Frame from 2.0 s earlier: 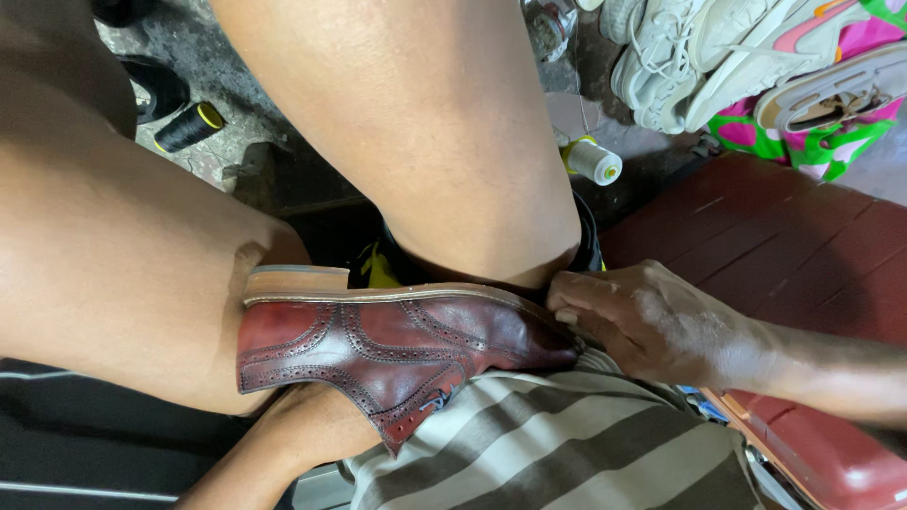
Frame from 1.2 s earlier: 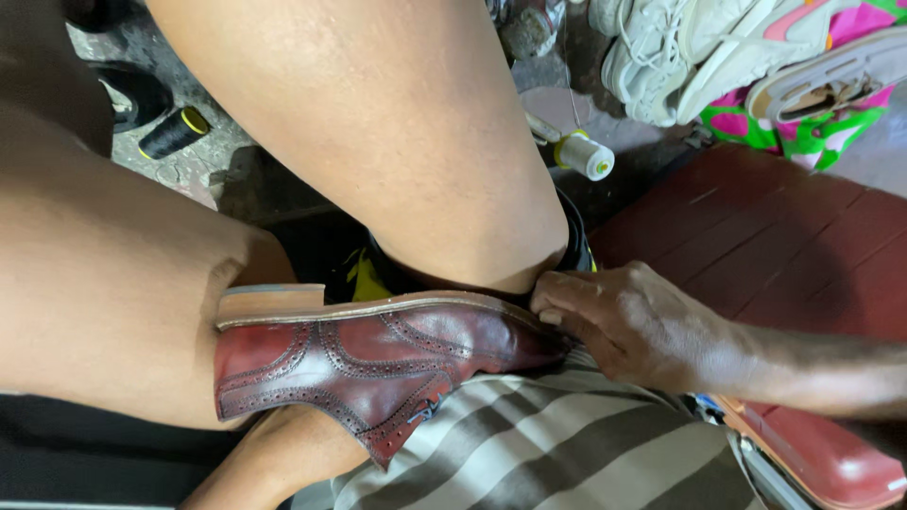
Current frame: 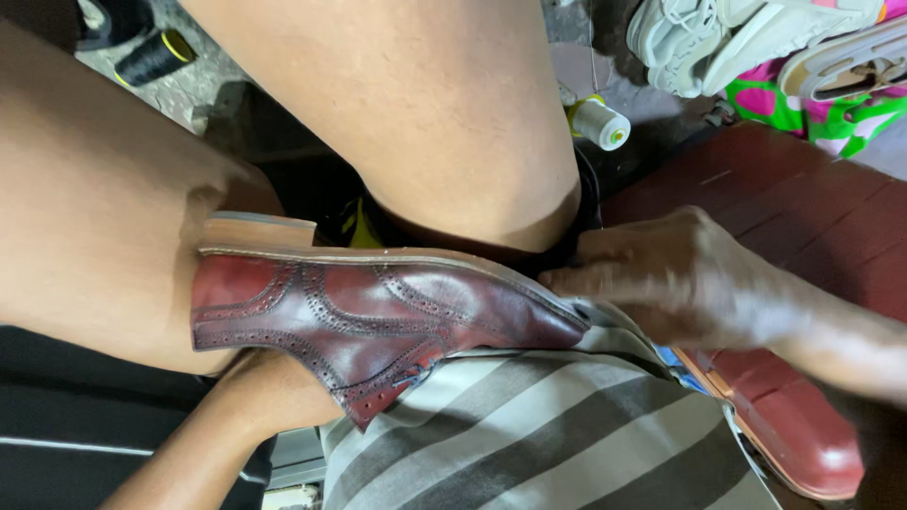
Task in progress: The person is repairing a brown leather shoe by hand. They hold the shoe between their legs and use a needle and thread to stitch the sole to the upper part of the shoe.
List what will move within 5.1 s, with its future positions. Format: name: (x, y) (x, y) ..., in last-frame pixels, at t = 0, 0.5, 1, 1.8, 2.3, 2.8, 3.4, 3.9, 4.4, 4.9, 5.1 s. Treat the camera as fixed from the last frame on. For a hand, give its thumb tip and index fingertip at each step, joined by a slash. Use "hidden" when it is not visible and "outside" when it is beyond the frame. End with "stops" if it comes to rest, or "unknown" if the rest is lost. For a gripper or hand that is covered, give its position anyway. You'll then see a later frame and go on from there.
brown leather brogue shoe: (371, 312) (369, 318) (359, 310) (378, 292) (356, 284) (279, 281) (346, 266) (343, 270) (365, 288) (397, 265) (395, 282)
stitching awl with wooden handle: hidden (581, 296) (586, 269) (632, 216) stops
black stitching thread: hidden hidden hidden hidden (273, 354) (126, 374) (177, 391) (168, 408) (357, 358) hidden hidden
left hand: (429, 360)/(438, 326) (428, 359)/(453, 328) (425, 357)/(453, 324) (348, 397)/(341, 359) (265, 371)/(210, 367) (298, 377)/(262, 374) (317, 387)/(282, 388) (316, 406)/(283, 415) (340, 375)/(359, 365) (383, 343)/(375, 340) (396, 336)/(397, 325)
right hand: (606, 292)/(550, 285) (620, 317)/(562, 296) (630, 341)/(541, 284) (462, 463)/(422, 418) (402, 396)/(366, 374) (370, 366)/(318, 326) (417, 357)/(356, 317) (430, 377)/(395, 365) (407, 384)/(375, 396) (416, 423)/(404, 406) (421, 464)/(404, 436)

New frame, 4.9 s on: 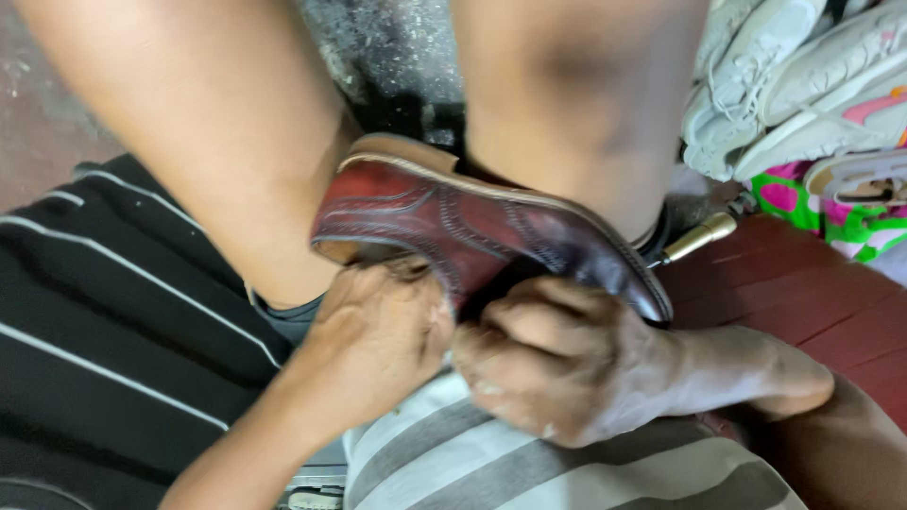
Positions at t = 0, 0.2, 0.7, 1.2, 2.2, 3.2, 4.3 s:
brown leather brogue shoe: (485, 234) (474, 252) (448, 273) (452, 278) (442, 279) (430, 277) (426, 292)
stitching awl with wooden handle: (694, 238) (694, 238) (648, 310) (629, 306) hidden hidden hidden
left hand: (446, 309)/(436, 306) (455, 307)/(457, 298) (478, 330)/(485, 299) (489, 332)/(508, 307) (512, 313)/(527, 297) (485, 317)/(506, 299) (470, 333)/(469, 328)
right hand: (477, 381)/(474, 359) (475, 421)/(467, 388) (632, 339)/(632, 235) (657, 303)/(624, 287) (625, 304)/(611, 290) (612, 306)/(604, 307) (629, 304)/(606, 305)

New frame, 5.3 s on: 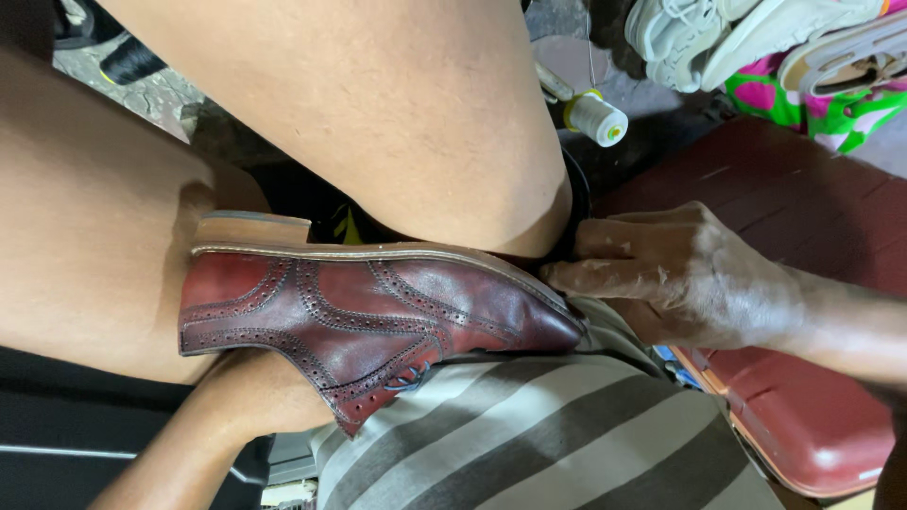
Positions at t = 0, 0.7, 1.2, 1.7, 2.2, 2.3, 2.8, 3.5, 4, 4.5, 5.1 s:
brown leather brogue shoe: (366, 315) (378, 305) (369, 299) (318, 287) (330, 288) (332, 284) (339, 295) (333, 288) (364, 287) (364, 287) (348, 279)
stitching awl with wooden handle: hidden (582, 296) (584, 296) hidden hidden hidden hidden hidden (605, 286) (606, 289) hidden
black stitching thread: hidden hidden hidden hidden hidden hidden hidden hidden (293, 308) (245, 442) hidden
left hand: (398, 381)/(401, 342) (404, 378)/(438, 328) (401, 367)/(423, 322) (343, 377)/(351, 307) (348, 370)/(345, 316) (352, 371)/(349, 315) (350, 378)/(356, 321) (316, 374)/(318, 336) (241, 339)/(202, 338) (186, 451)/(191, 422) (312, 362)/(319, 336)
right hand: (606, 285)/(546, 274) (584, 289)/(562, 272) (601, 301)/(576, 300) (585, 298)/(533, 276) (583, 301)/(540, 275) (584, 291)/(540, 274) (606, 305)/(553, 287) (554, 265)/(548, 279) (618, 278)/(581, 271) (616, 294)/(590, 285) (589, 304)/(560, 291)

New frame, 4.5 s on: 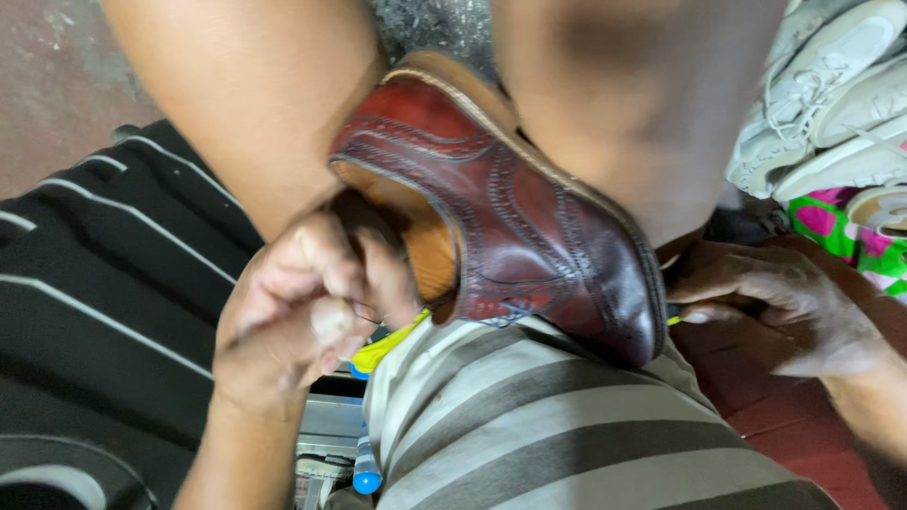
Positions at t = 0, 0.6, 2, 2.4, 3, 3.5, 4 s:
brown leather brogue shoe: (507, 227) (471, 230) (476, 230) (457, 234) (464, 224) (468, 217) (475, 223)
left hand: (335, 316)/(344, 294) (405, 300)/(418, 278) (526, 307)/(508, 290) (511, 290)/(495, 282) (538, 296)/(529, 282) (549, 310)/(543, 294) (552, 310)/(546, 292)
right hand: (688, 320)/(671, 303) (668, 319)/(651, 295) (648, 312)/(632, 283) (651, 316)/(632, 286) (643, 311)/(623, 289) (632, 305)/(621, 287) (629, 307)/(620, 288)

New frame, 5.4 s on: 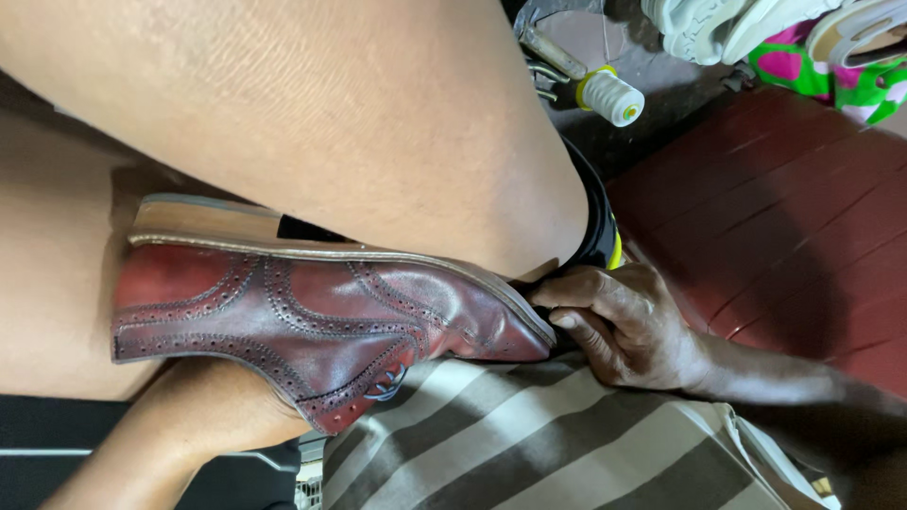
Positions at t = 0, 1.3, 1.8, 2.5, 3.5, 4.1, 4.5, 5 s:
brown leather brogue shoe: (326, 319) (329, 322) (346, 312) (345, 305) (314, 300) (352, 324) stops
stitching awl with wooden handle: hidden hidden hidden (578, 289) (647, 252) (633, 298) hidden hidden
black stitching thread: hidden hidden hidden hidden (229, 399) (263, 414) (258, 420) (252, 428)
left hand: (406, 357)/(417, 323) (359, 361)/(354, 326) (366, 366)/(361, 296) (349, 383)/(338, 298) (549, 393)/(521, 336) (171, 416)/(170, 384) (228, 397)/(200, 383) (436, 375)/(399, 316)
right hand: (552, 309)/(546, 298) (581, 329)/(555, 301) (565, 331)/(554, 305) (575, 346)/(580, 275) (621, 295)/(663, 248) (663, 305)/(643, 301) (715, 381)/(694, 362) (669, 282)/(669, 286)

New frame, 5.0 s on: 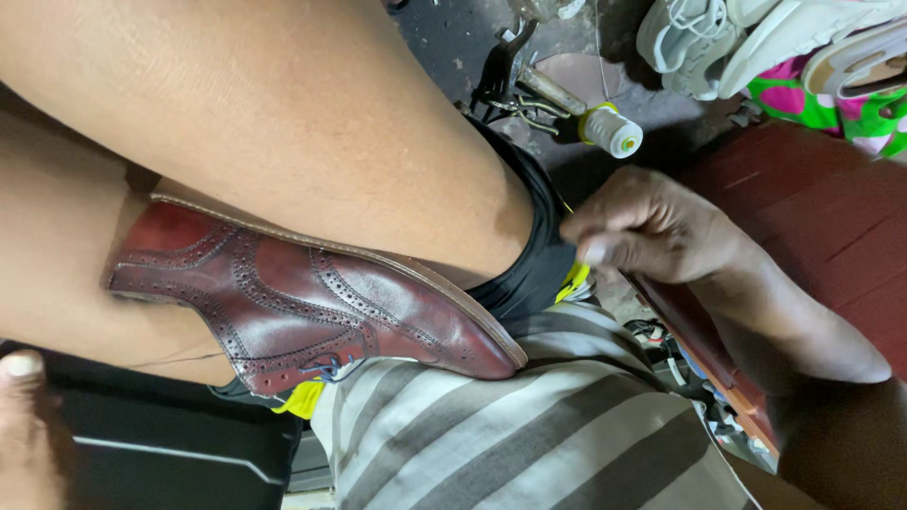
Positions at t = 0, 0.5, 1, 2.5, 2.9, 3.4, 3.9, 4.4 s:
brown leather brogue shoe: (305, 305) (237, 286) (256, 287) (302, 351) stops
stitching awl with wooden handle: hidden hidden hidden (601, 245) (549, 247) (573, 241) (559, 239) (551, 224)
black stitching thread: (177, 360) (614, 219) (629, 207) (219, 372) (203, 371) (226, 361) (212, 369) (491, 222)
left hand: (350, 333)/(313, 277) (475, 363)/(442, 298) (463, 376)/(424, 333) (190, 374)/(159, 338) (174, 348)/(149, 408) (187, 319)/(170, 389) (192, 342)/(175, 414) (283, 422)/(222, 359)
right hand: (589, 257)/(607, 269) (806, 39)/(787, 115) (856, 28)/(823, 67) (612, 270)/(601, 306) (559, 283)/(561, 304) (558, 272)/(567, 290) (537, 290)/(533, 286) (551, 255)/(565, 270)

